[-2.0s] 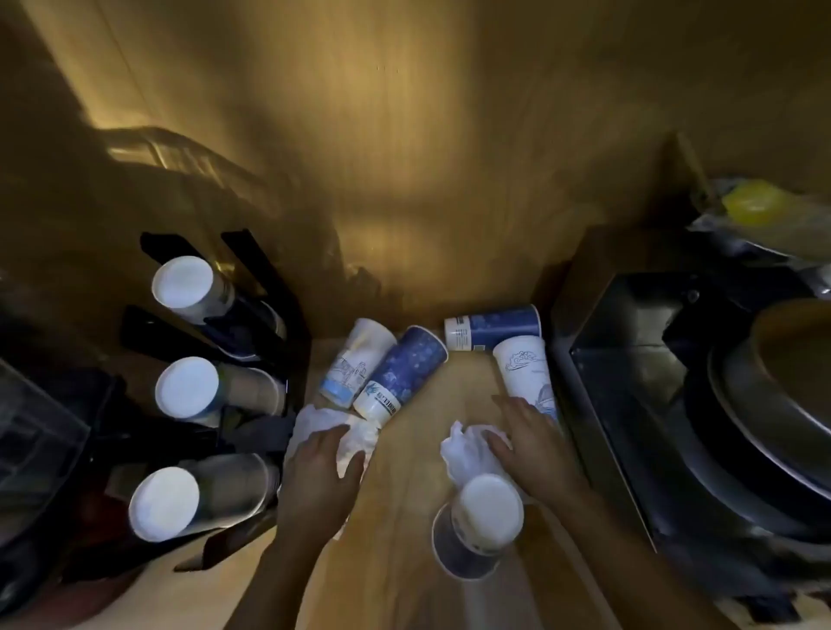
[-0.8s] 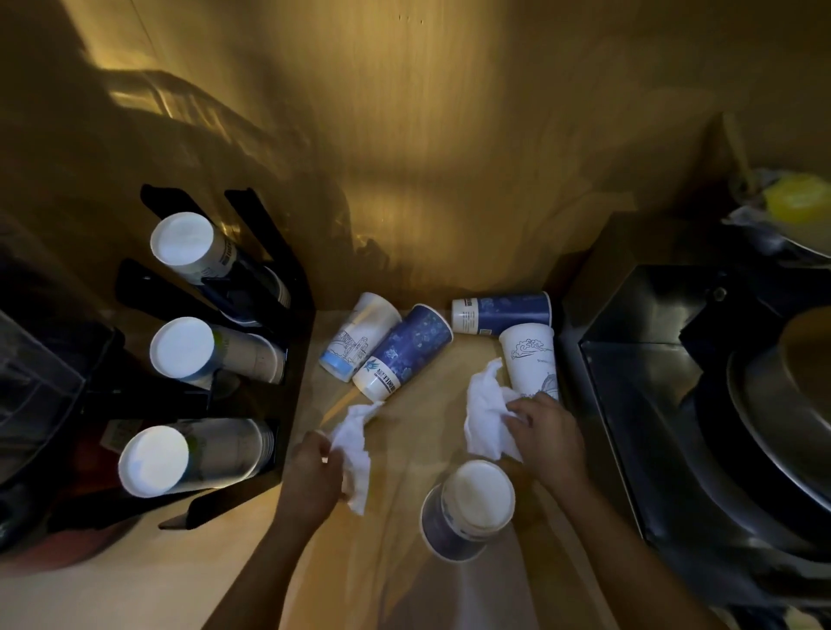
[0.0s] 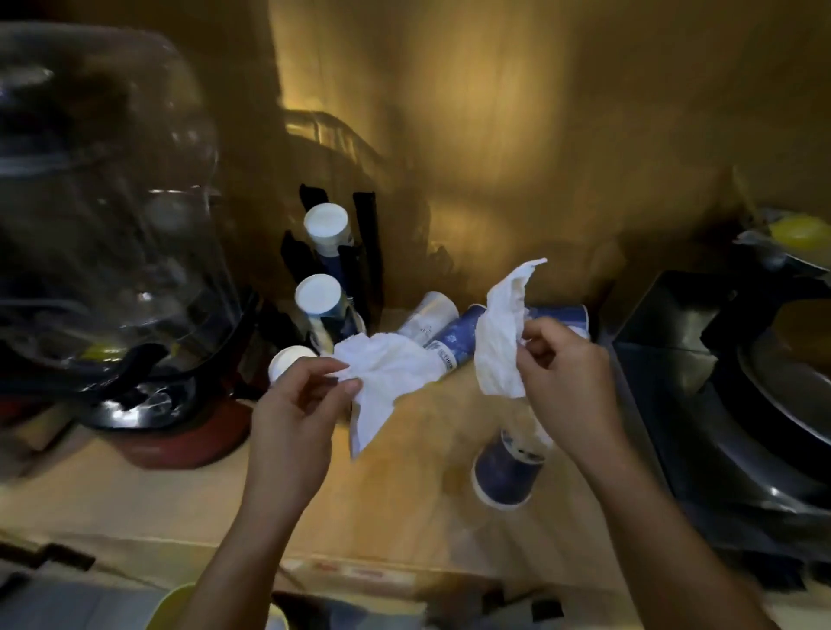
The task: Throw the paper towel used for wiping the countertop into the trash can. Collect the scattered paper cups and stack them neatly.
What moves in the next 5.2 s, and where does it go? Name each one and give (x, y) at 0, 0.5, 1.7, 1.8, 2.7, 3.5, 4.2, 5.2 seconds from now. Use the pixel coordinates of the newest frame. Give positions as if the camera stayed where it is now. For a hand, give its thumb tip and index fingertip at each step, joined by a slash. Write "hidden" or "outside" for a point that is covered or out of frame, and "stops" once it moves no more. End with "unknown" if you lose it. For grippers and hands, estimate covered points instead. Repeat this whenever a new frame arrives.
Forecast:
white paper towel: (383, 377) outside outside outside outside hidden hidden hidden
white paper towel: (503, 331) (156, 521) outside outside outside hidden hidden hidden
left hand: (352, 382)/(354, 373) outside outside outside outside (319, 397)/(322, 357) (516, 275)/(509, 268) (427, 331)/(406, 312)
right hand: (510, 337)/(508, 338) (229, 484)/(232, 491) outside outside (44, 604)/(61, 560) (345, 376)/(362, 331) (563, 282)/(570, 260) (561, 367)/(584, 343)

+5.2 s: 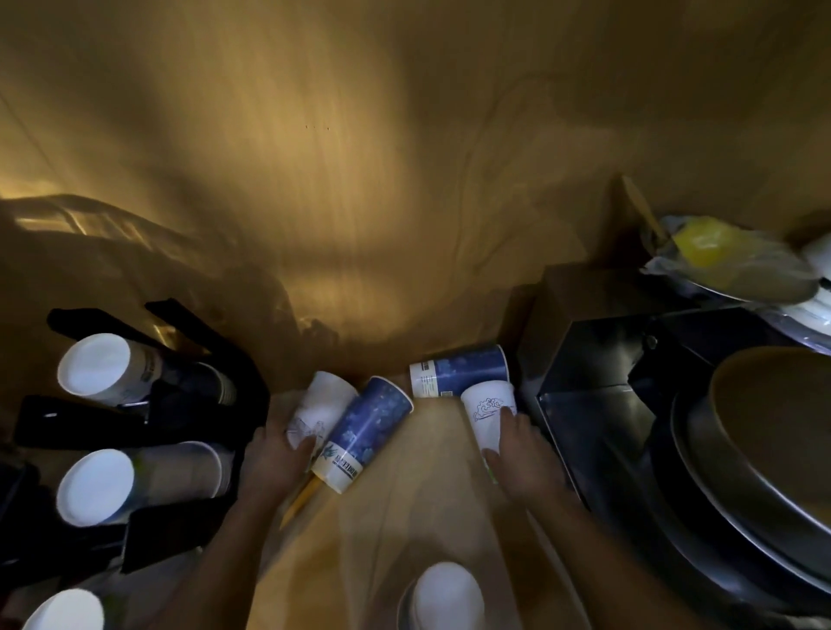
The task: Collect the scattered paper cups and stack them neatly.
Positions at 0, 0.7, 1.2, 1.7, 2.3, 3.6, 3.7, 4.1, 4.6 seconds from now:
white paper cup with blue base: (319, 409) (331, 413) (458, 438) (425, 474) (428, 467) hidden hidden hidden hidden
white paper cup with blue base: (490, 413) (489, 412) (484, 394) (487, 429) (494, 377) (425, 461) (423, 451) (417, 438) (417, 439)
blue paper cup: (364, 433) (364, 433) (364, 433) (364, 433) (364, 433) (364, 433) (364, 433) (364, 433) (355, 399)
left hand: (313, 437)/(285, 413) (327, 438)/(300, 428) (423, 430)/(408, 386) (424, 496)/(418, 441) (441, 483)/(421, 429) (420, 446)/(415, 425) (417, 436)/(415, 417) (403, 413)/(401, 401) (347, 421)/(318, 393)
right hand: (483, 445)/(504, 404) (474, 454)/(511, 402) (477, 473)/(506, 440) (478, 472)/(508, 419) (507, 385)/(535, 345) (406, 464)/(431, 412) (404, 452)/(428, 405) (409, 431)/(420, 387) (429, 392)/(429, 348)

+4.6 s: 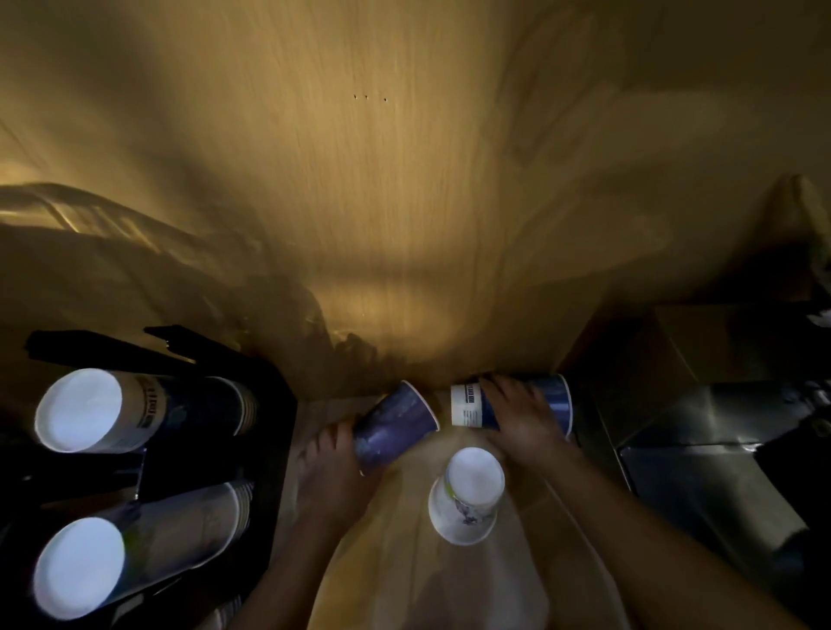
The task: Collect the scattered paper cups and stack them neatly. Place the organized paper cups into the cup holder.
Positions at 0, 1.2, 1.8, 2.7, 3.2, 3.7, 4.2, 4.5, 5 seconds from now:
blue paper cup: (392, 426) (337, 479) (335, 497) hidden hidden hidden hidden hidden hidden
blue paper cup: (512, 404) (507, 374) (309, 421) (334, 490) (345, 498) (338, 520) stops
left hand: (382, 453)/(351, 414) (365, 475)/(322, 422) (367, 482)/(329, 428) (315, 454)/(322, 445) (318, 447)/(311, 434) (404, 590)/(405, 582) outside outside outside/(394, 613)
right hand: (478, 422)/(480, 368) (487, 391)/(513, 341) (331, 448)/(362, 329) (331, 509)/(340, 446) (346, 497)/(359, 424) (452, 628)/(457, 571) outside outside outside

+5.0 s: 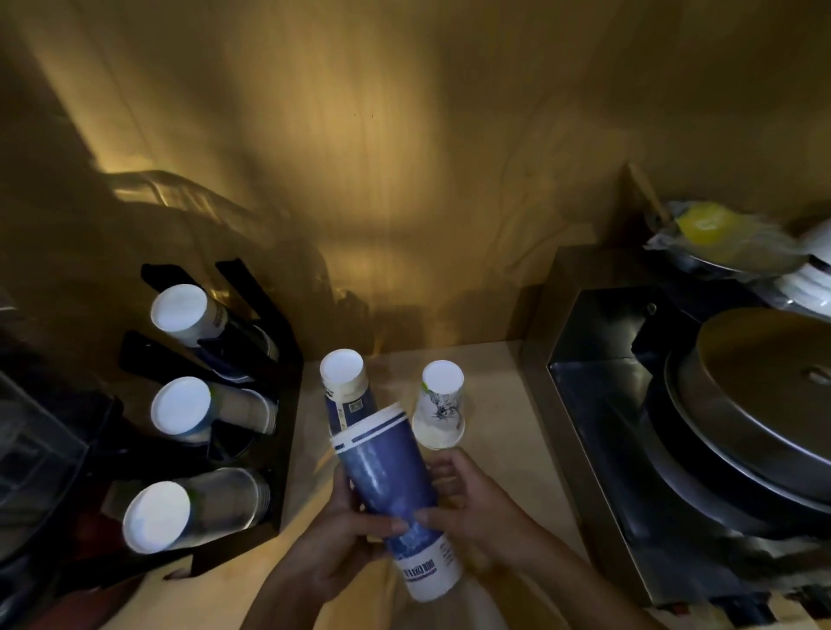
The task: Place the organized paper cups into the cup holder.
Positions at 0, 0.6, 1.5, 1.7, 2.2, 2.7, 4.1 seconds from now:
stack of blue paper cups: (396, 500) (406, 498) (419, 503) (418, 498) (396, 510) (384, 501) (369, 510)
white paper cup with black drawing: hidden (419, 421) (412, 421) (409, 416) (428, 397) (434, 393) (418, 411)
left hand: (412, 541)/(388, 451) (436, 464)/(396, 406) (465, 451)/(415, 405) (460, 443)/(410, 403) (451, 470)/(403, 405) (440, 477)/(391, 401) (404, 482)/(344, 437)
right hand: (411, 518)/(419, 468) (426, 508)/(423, 443) (423, 426)/(434, 446) (424, 413)/(434, 440) (450, 357)/(448, 359) (432, 466)/(383, 431) (428, 427)/(425, 427)

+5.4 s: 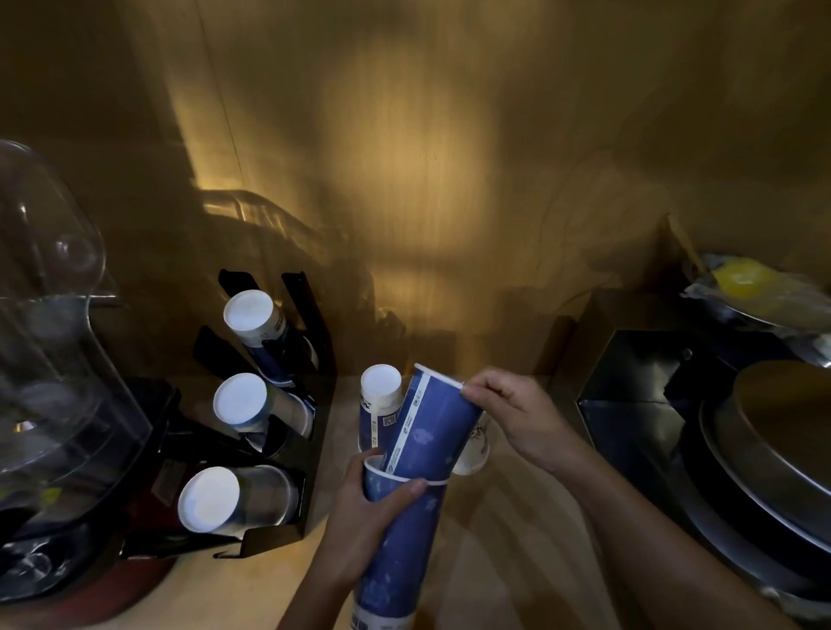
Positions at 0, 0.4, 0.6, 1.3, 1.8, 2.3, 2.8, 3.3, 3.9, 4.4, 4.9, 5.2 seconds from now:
stack of blue paper cups: (399, 539) (408, 548) (403, 532) (378, 376) (270, 247) (249, 294) (258, 318) (264, 330) stops
white paper cup with black drawing: (474, 448) (474, 448) (474, 448) (474, 448) (474, 448) (474, 448) (474, 448) (474, 448) (474, 415) (463, 424) (445, 267) (368, 263)
left hand: (427, 482)/(397, 448) (412, 464)/(409, 437) (393, 434)/(425, 451) (323, 386)/(336, 372) (154, 244)/(226, 272) (179, 259)/(213, 275) (241, 314)/(238, 303) (426, 327)/(413, 297) (474, 447)/(449, 388) (473, 464)/(453, 412) (462, 325)/(430, 267) (400, 312)/(365, 252)
right hand: (460, 385)/(456, 404) (435, 458)/(426, 471) (431, 470)/(411, 420) (352, 450)/(364, 379) (242, 308)/(270, 252) (230, 320)/(267, 257) (255, 319)/(269, 289) (428, 321)/(437, 303) (463, 438)/(470, 390) (440, 440)/(459, 399) (424, 307)/(446, 255) (359, 294)/(381, 230)

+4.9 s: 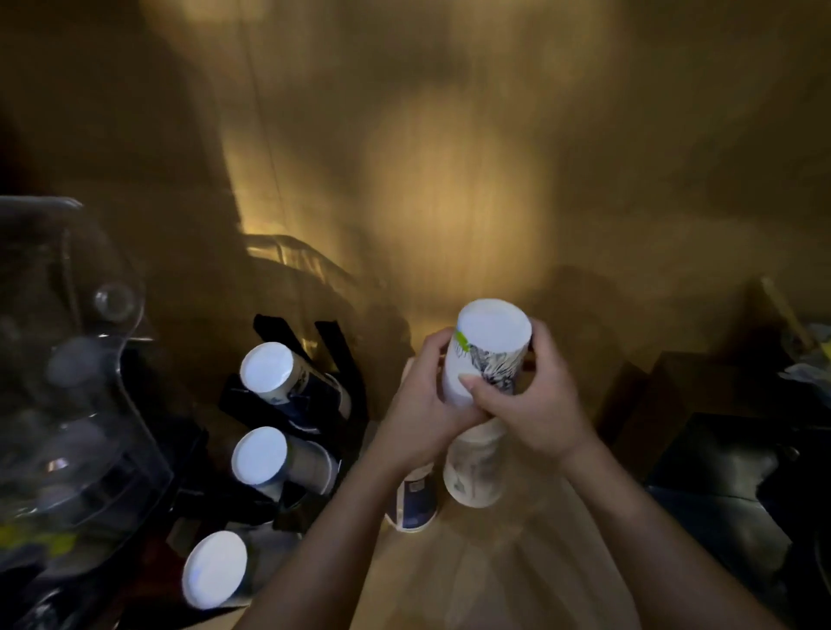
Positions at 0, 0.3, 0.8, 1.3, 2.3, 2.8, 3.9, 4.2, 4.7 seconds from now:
white paper cup with blue base: (475, 470) (475, 470) (475, 470) (509, 427) (488, 455) hidden hidden hidden hidden
white paper cup with black drawing: (486, 356) (420, 343) (484, 350) (554, 380) (540, 428) (515, 386) (253, 395) (264, 420) (292, 443)
left hand: (504, 405)/(471, 331) (433, 386)/(400, 313) (496, 387)/(469, 324) (518, 446)/(497, 390) (470, 439)/(476, 443) (479, 383)/(477, 386) (181, 381)/(252, 368) (197, 395)/(241, 374) (279, 431)/(292, 421)
right hand: (461, 381)/(490, 323) (388, 366)/(418, 295) (457, 364)/(486, 311) (538, 370)/(569, 342) (553, 402)/(569, 398) (504, 407)/(526, 364) (221, 460)/(249, 370) (227, 475)/(264, 372) (273, 451)/(259, 422)

